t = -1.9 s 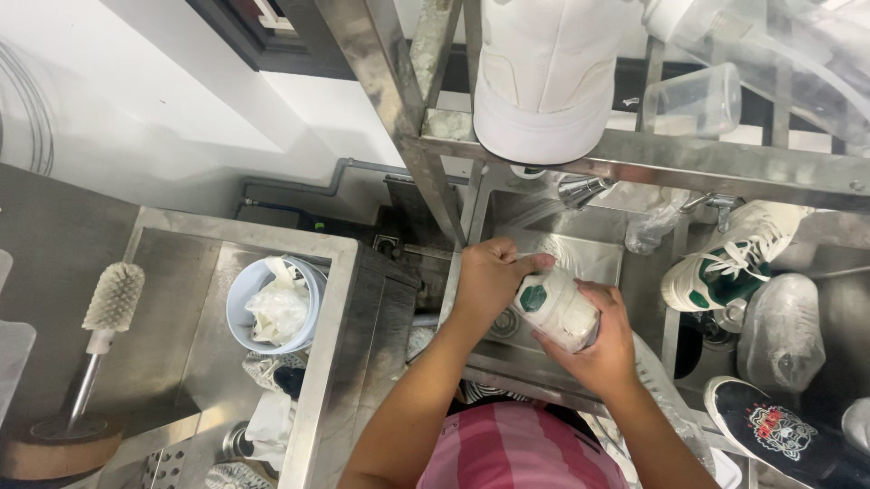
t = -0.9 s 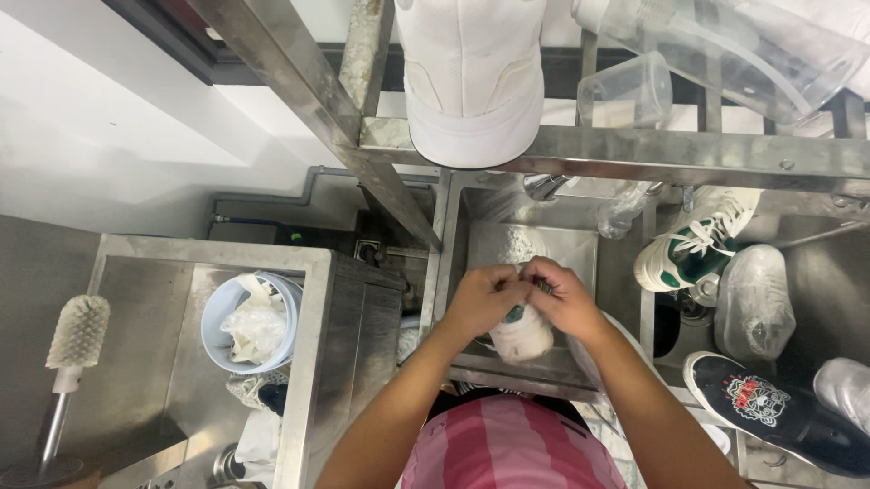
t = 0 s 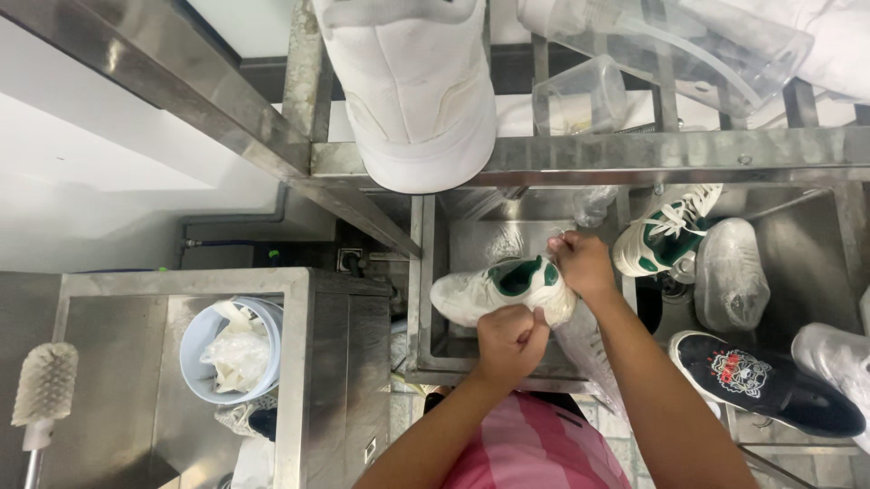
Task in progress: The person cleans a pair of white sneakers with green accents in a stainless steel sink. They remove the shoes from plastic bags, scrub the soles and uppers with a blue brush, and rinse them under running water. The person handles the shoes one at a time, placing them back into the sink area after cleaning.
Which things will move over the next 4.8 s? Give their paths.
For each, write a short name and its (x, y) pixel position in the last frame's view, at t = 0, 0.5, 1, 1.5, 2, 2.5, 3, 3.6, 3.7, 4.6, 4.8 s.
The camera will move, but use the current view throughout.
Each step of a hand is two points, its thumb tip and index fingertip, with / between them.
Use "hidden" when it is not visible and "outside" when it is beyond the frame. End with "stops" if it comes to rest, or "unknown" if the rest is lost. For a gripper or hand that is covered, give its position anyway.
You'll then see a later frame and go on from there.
white sneaker with green accents: (503, 291) (548, 268) (520, 276) (518, 254) (535, 253) (548, 257) (537, 250) (536, 258) (535, 256) (552, 282) (560, 287)
clear plastic shoe wrap: (514, 299) (538, 282) (515, 282) (513, 287) (515, 270) (518, 280) (518, 281) (505, 301) (494, 301) (487, 280) (489, 271)
left hand: (544, 310)/(519, 336) (545, 317)/(531, 309) (540, 317)/(495, 280) (508, 269)/(495, 261) (497, 280)/(492, 270) (488, 296)/(490, 289) (512, 288)/(508, 248) (496, 297)/(503, 289) (484, 290)/(489, 287) (472, 269)/(465, 275) (469, 266)/(465, 269)
right hand: (553, 242)/(556, 248) (596, 225)/(585, 230) (567, 236)/(560, 247) (548, 234)/(547, 238) (571, 220)/(555, 230) (603, 217)/(586, 211) (588, 218)/(574, 213) (585, 212)/(576, 211) (587, 213)/(576, 212) (614, 243)/(598, 246) (632, 260)/(625, 264)

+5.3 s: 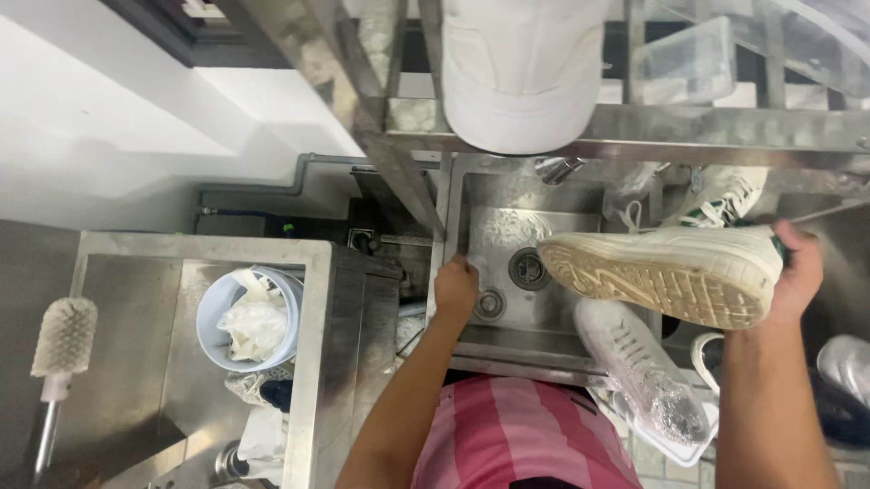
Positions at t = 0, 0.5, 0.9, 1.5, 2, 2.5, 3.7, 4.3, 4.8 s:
white sneaker with green accents: (659, 273) (546, 232) (513, 213) (507, 217) (522, 229) (536, 225) (542, 235) (553, 257) (555, 270)
clear plastic shoe wrap: (406, 279) (270, 306) (212, 321) (260, 310) stops
left hand: (469, 267)/(464, 268) (238, 332)/(231, 329) (251, 301)/(255, 298) (265, 302)/(263, 311) (437, 290)/(422, 280) (534, 241)/(511, 187) (527, 212)/(540, 205) (520, 209)/(550, 215) (542, 207)/(537, 198)
right hand: (786, 231)/(759, 232) (579, 196)/(574, 196) (541, 177)/(537, 172) (551, 183)/(548, 172) (567, 175)/(554, 170) (545, 194)/(557, 179) (558, 243)/(556, 231) (554, 298)/(570, 280) (556, 343)/(564, 327)

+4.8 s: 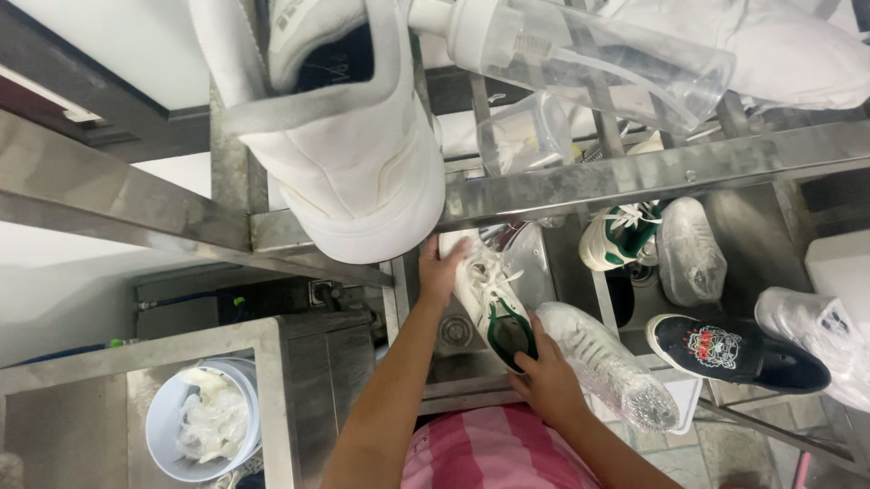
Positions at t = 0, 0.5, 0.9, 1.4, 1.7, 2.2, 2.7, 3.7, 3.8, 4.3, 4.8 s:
white sneaker with green accents: (492, 302) (498, 312) (481, 311) (488, 301) (484, 290) (481, 289) (481, 293) (485, 292) (485, 291) (478, 295) (465, 289)
blue and grey insole: hidden hidden hidden hidden hidden hidden hidden hidden hidden (479, 311) (460, 320)
left hand: (464, 243)/(459, 232) (475, 255)/(465, 236) (449, 235)/(434, 235) (462, 237)/(439, 212) (489, 312)/(466, 258) (470, 296)/(469, 286) (476, 304)/(489, 286) (480, 288)/(486, 289) (480, 294)/(489, 288) (464, 313)/(476, 302) (455, 309)/(463, 306)
right hand: (510, 376)/(514, 359) (520, 389)/(531, 378) (506, 387)/(513, 371) (508, 325)/(505, 286) (506, 304)/(500, 278) (500, 288)/(496, 285) (509, 286)/(502, 276) (506, 284)/(497, 282) (504, 286)/(497, 283) (496, 290)/(488, 277) (478, 289)/(477, 275)

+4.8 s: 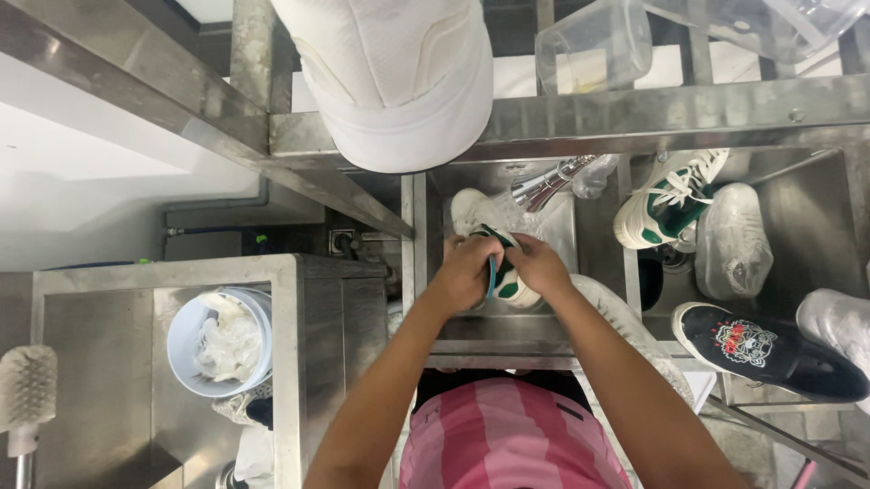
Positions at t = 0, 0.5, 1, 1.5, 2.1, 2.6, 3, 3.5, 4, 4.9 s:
white sneaker with green accents: (498, 247) (498, 244) (465, 218) (464, 213) (474, 223) (480, 228) (478, 226) (482, 225) (487, 224) (491, 230)
blue and grey insole: (491, 276) (466, 273) (473, 284) (467, 282) (459, 289) (460, 280) (467, 283) stops
left hand: (486, 263)/(496, 261) (463, 259)/(456, 255) (421, 217)/(450, 225) (419, 217)/(446, 224) (420, 221)/(446, 225) (423, 211)/(446, 221) (424, 213)/(447, 221) (426, 210)/(452, 219) (434, 210)/(460, 222) (444, 208)/(468, 226)
right hand: (510, 250)/(509, 236) (484, 223)/(506, 230) (491, 216)/(483, 197) (490, 210)/(485, 185) (482, 209)/(483, 193) (505, 204)/(504, 212) (502, 212)/(498, 206) (506, 210)/(494, 207) (510, 199)/(499, 203) (515, 205)/(504, 213)

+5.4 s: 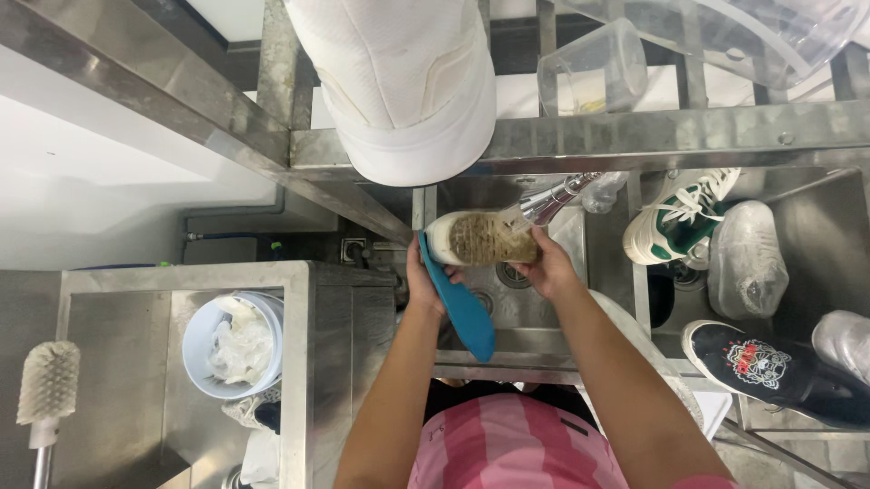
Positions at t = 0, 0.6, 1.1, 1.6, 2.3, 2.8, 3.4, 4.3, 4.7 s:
white sneaker with green accents: (483, 239) (475, 248) (499, 258) (495, 272) (610, 230) (610, 185) (614, 196) (593, 169) (593, 169)
blue and grey insole: (461, 304) (461, 316) (460, 326) (465, 335) (484, 285) (511, 254) (477, 244) (458, 245) (458, 245)
white sneaker with patterned heel: (628, 340) (628, 340) (628, 340) (628, 340) (628, 340) (628, 340) (628, 340) (666, 384) (738, 429)
clear plastic shoe wrap: (628, 340) (628, 340) (628, 340) (628, 340) (628, 340) (628, 340) (628, 340) (685, 398) (780, 454)
left hand: (414, 234)/(444, 236) (410, 247)/(444, 254) (482, 243)/(485, 241) (496, 258)/(491, 263) (498, 216)/(492, 225) (484, 219)/(482, 213) (477, 239)/(469, 220) (674, 429)/(681, 421) (703, 450)/(716, 447)
right hand: (536, 223)/(521, 227) (506, 231)/(526, 216) (534, 237)/(521, 239) (509, 300)/(499, 248) (604, 259)/(657, 217) (601, 191)/(612, 167) (609, 213)/(640, 175) (653, 431)/(711, 406) (676, 447)/(734, 414)

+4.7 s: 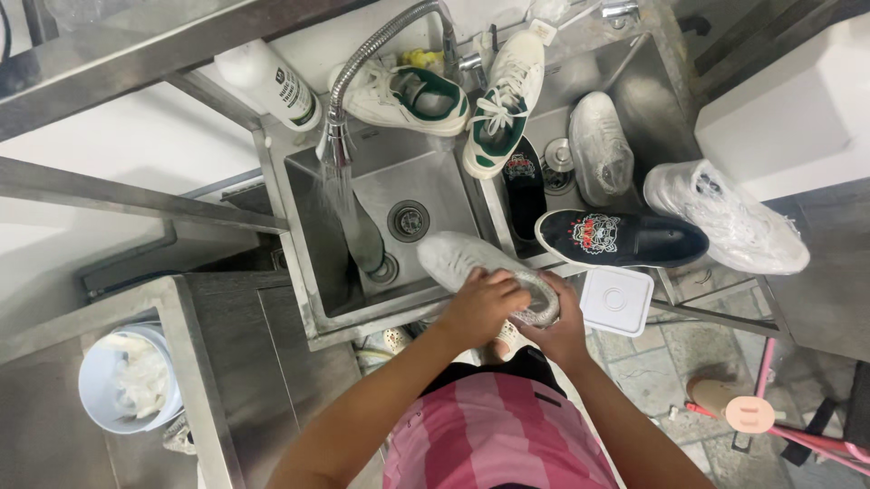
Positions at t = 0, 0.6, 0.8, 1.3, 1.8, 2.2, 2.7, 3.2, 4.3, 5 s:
white sneaker with patterned heel: (483, 273) (484, 302) (450, 302) (329, 271) (210, 256) (206, 240) (262, 207) (342, 199) (422, 146) (377, 207)
clear plastic shoe wrap: (488, 276) (459, 314) (414, 309) (257, 284) (154, 252) (123, 248) (204, 205) (194, 184) (281, 210) (246, 187)
left hand: (511, 312)/(519, 305) (447, 284)/(452, 284) (423, 283)/(427, 292) (345, 290)/(293, 288) (263, 224)/(239, 238) (276, 247)/(274, 220) (309, 212)/(306, 203) (316, 232)/(318, 239) (287, 275)/(288, 267) (335, 226)/(336, 202)
right hand: (515, 323)/(544, 275) (493, 322)/(538, 237) (473, 322)/(519, 235) (381, 287)/(423, 209) (288, 268)/(340, 209) (310, 253)/(364, 194) (332, 244)/(388, 167) (395, 204)/(436, 138) (493, 119)/(511, 121) (453, 153)/(420, 156)

